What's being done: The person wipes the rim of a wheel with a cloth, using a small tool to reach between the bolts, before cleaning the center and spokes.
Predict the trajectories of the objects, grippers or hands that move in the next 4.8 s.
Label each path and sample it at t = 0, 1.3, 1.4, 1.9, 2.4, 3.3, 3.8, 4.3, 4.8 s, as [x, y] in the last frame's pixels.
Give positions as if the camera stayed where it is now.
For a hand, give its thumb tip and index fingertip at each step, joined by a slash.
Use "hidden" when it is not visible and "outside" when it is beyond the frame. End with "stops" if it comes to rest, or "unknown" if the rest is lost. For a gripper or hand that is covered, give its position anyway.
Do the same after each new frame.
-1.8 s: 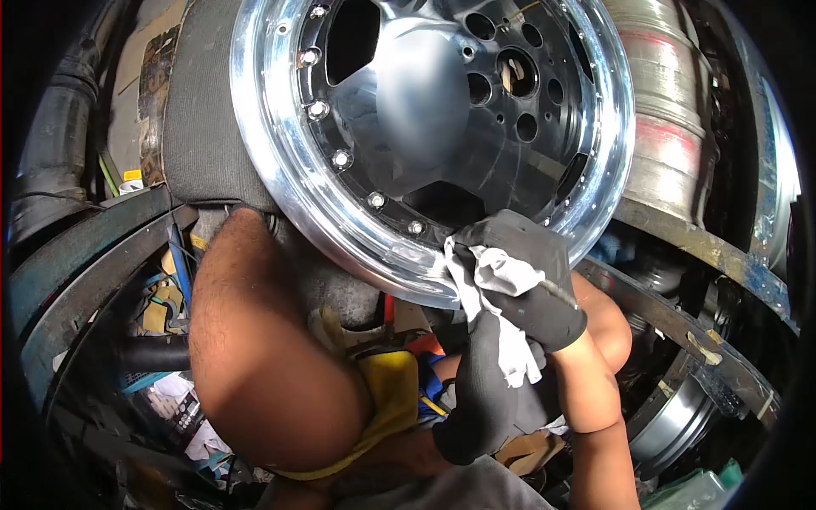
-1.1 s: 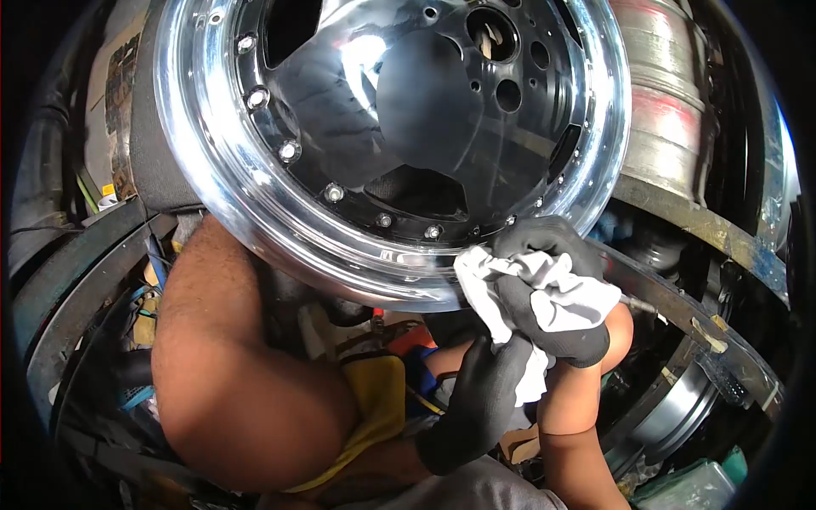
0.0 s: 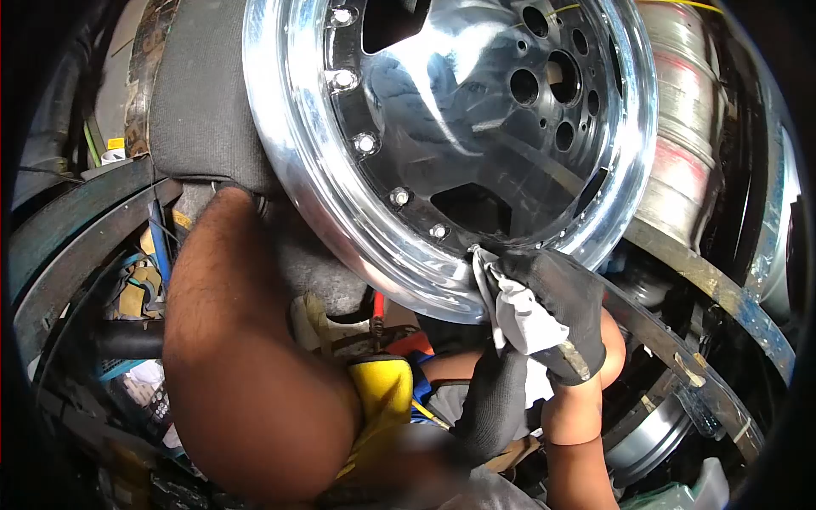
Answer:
white cloth: [516, 316] [515, 317] [533, 310] [525, 320] [539, 319] [602, 443] [606, 455] [658, 457] [634, 463]
thin metal tool: [569, 353] [596, 282] [598, 276] [595, 290] [592, 304] [702, 369] [693, 368] [714, 395] [701, 399]
left hand: [254, 294]/[285, 218] [217, 306]/[259, 220] [215, 307]/[256, 219] [193, 310]/[242, 217] [547, 391]/[471, 227] [567, 502]/[535, 477] [649, 494]/[653, 462] [719, 454]/[715, 425] [678, 452]/[660, 440]
right hand: [502, 313]/[505, 270] [484, 281]/[502, 268] [487, 271]/[509, 261] [488, 281]/[504, 272] [500, 278]/[512, 266] [628, 416]/[677, 395] [628, 447]/[666, 397] [689, 445]/[700, 425] [675, 464]/[680, 437]

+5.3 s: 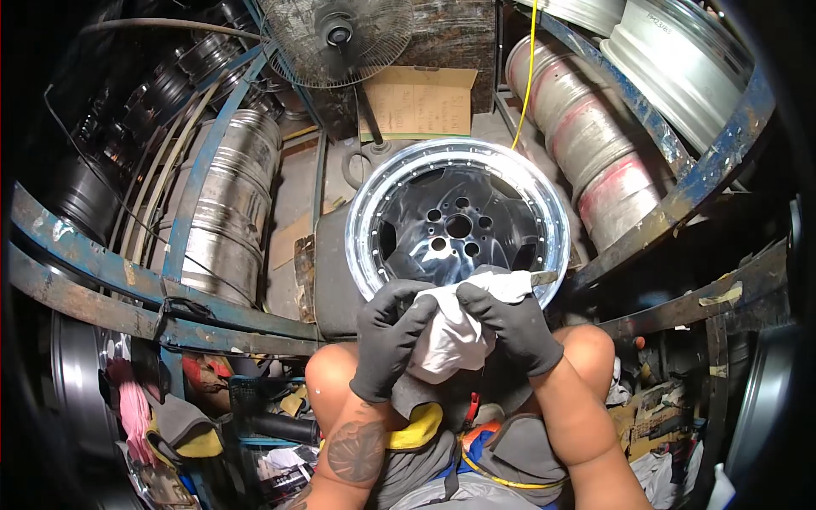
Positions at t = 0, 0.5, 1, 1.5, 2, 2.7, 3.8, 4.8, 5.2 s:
white cloth: [454, 326] [446, 329] [435, 328] [463, 332] [464, 338] [448, 332] [448, 327] stops
thin metal tool: [538, 278] [523, 283] [520, 279] [518, 274] [482, 275] [458, 268] [446, 277] [442, 299] [458, 277]
left hand: [427, 302]/[430, 289] [419, 289]/[418, 297] [411, 295]/[408, 301] [441, 309]/[454, 312] [448, 331]/[468, 331] [426, 328]/[440, 321] [463, 350]/[457, 326] [446, 344]/[460, 339] [434, 340]/[449, 335]
right hand: [465, 308]/[459, 295] [455, 304]/[454, 300] [437, 321]/[432, 294] [459, 306]/[464, 311] [441, 305]/[439, 298] [425, 309]/[431, 302] [436, 308]/[424, 308] [420, 323]/[417, 315] [421, 311]/[421, 301]

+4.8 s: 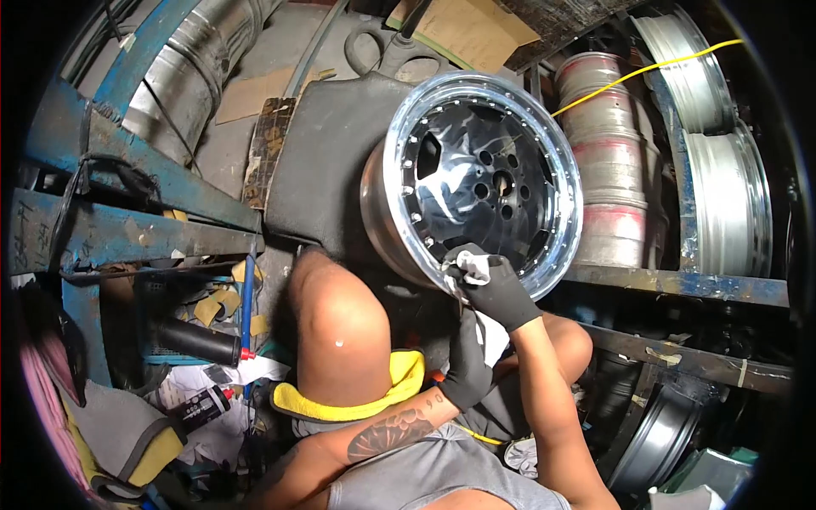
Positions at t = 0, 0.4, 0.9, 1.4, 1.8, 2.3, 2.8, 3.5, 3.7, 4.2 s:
thin metal tool: [491, 261] [519, 248] [556, 246] [516, 267] [508, 261] [497, 254] [487, 247] [491, 241] [492, 239] hidden
right hand: [455, 276]/[451, 265] [461, 264]/[461, 252] [495, 262]/[494, 248] [468, 280]/[467, 267] [459, 271]/[452, 264] [459, 267]/[453, 260] [462, 267]/[456, 261] [461, 272]/[453, 262] [454, 260]/[455, 253] [463, 277]/[454, 265]

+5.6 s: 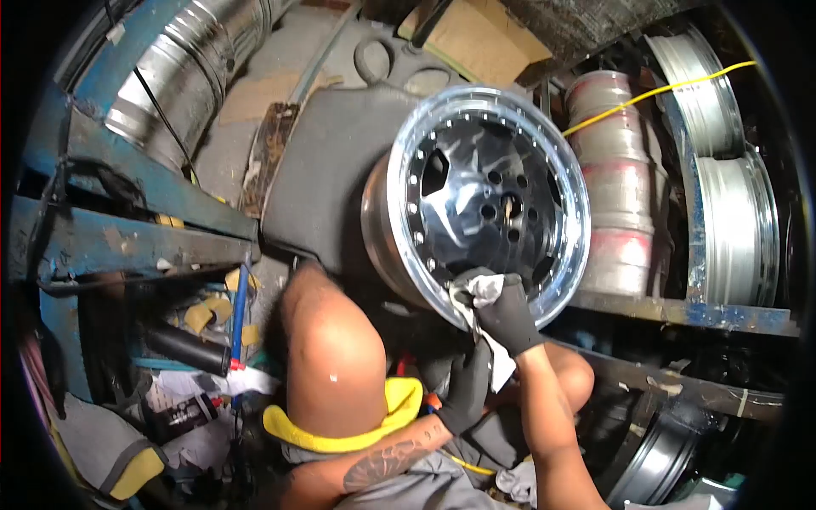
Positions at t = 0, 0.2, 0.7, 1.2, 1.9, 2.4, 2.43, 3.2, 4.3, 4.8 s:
left hand: [478, 338]/[496, 348] [472, 337]/[487, 349] [481, 342]/[491, 343] [473, 350]/[479, 341] [479, 346]/[489, 343] [474, 338]/[486, 343] [474, 338]/[483, 343] [481, 337]/[495, 348] [473, 343]/[484, 345] [474, 346]/[484, 348]

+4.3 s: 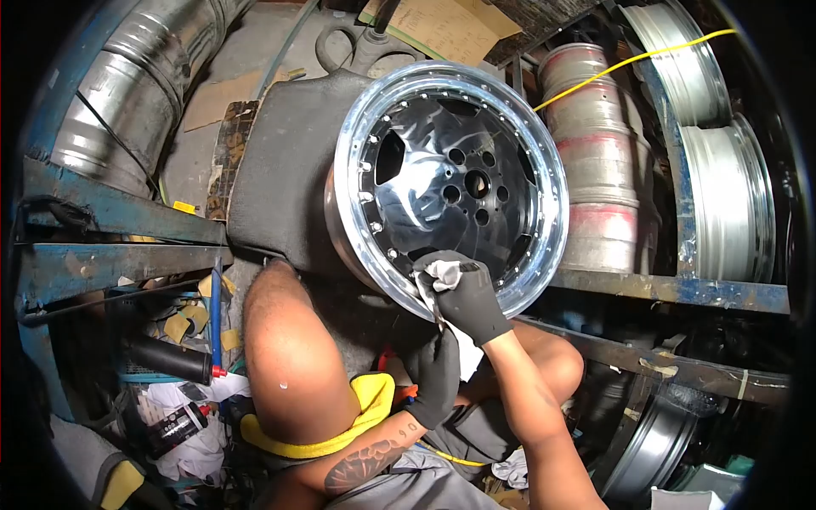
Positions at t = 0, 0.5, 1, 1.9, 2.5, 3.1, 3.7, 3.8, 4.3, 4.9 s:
white cloth: [444, 301] [447, 306] [442, 309] [442, 303] [453, 307] [447, 307] [445, 300] [444, 298] [448, 307] [445, 318]
thin metal tool: [468, 266] [470, 279] [455, 282] [462, 273] [495, 262] [475, 274] [474, 261] [469, 263] hidden hidden
left hand: [446, 334]/[459, 335] [447, 337]/[459, 339] [441, 336]/[458, 339] [426, 345]/[430, 332] [456, 344]/[467, 338] [453, 341]/[465, 347] [456, 344]/[467, 339] [451, 340]/[462, 341] [461, 355]/[471, 347] [454, 338]/[468, 346]
right hand: [430, 280]/[423, 267] [427, 288]/[423, 273] [424, 283]/[421, 274] [428, 278]/[424, 269] [430, 280]/[431, 269] [437, 278]/[425, 270] [431, 276]/[424, 268] [427, 276]/[424, 269] [425, 290]/[425, 281] [429, 297]/[418, 287]

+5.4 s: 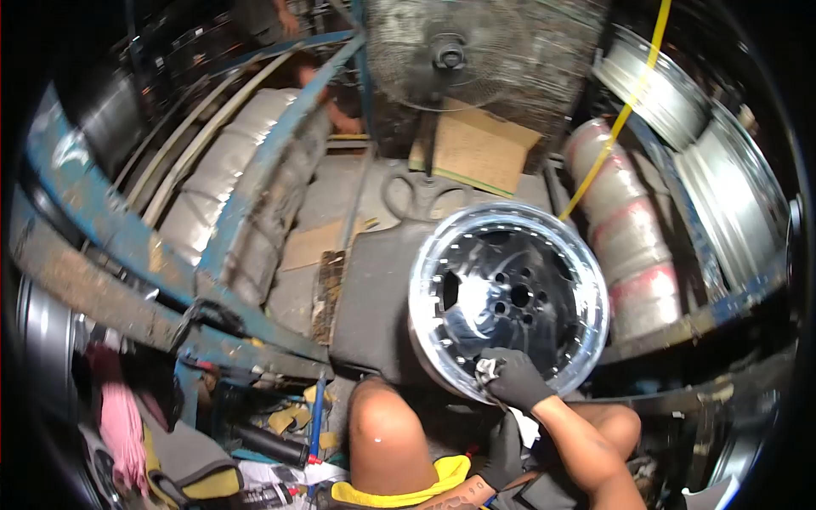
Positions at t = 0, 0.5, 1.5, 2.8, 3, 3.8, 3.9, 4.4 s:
white cloth: [502, 393] [501, 403] [575, 371] [528, 404] [524, 416] [526, 422] [523, 427] [533, 422]
thin metal tool: hidden hidden hidden hidden [582, 379] [587, 396] [587, 404] [589, 385]
left hand: [514, 417]/[525, 417] [524, 430]/[522, 413] [468, 389]/[461, 379] [509, 406]/[504, 401] [508, 406]/[506, 401] [503, 409]/[505, 418] [508, 407]/[509, 414] [516, 408]/[520, 414]
right hand: [487, 375]/[481, 365] [486, 376]/[480, 363] [580, 340]/[580, 335] [530, 389]/[522, 375] [532, 398]/[525, 387] [529, 426]/[529, 401] [528, 429]/[527, 407] [532, 412]/[531, 401]

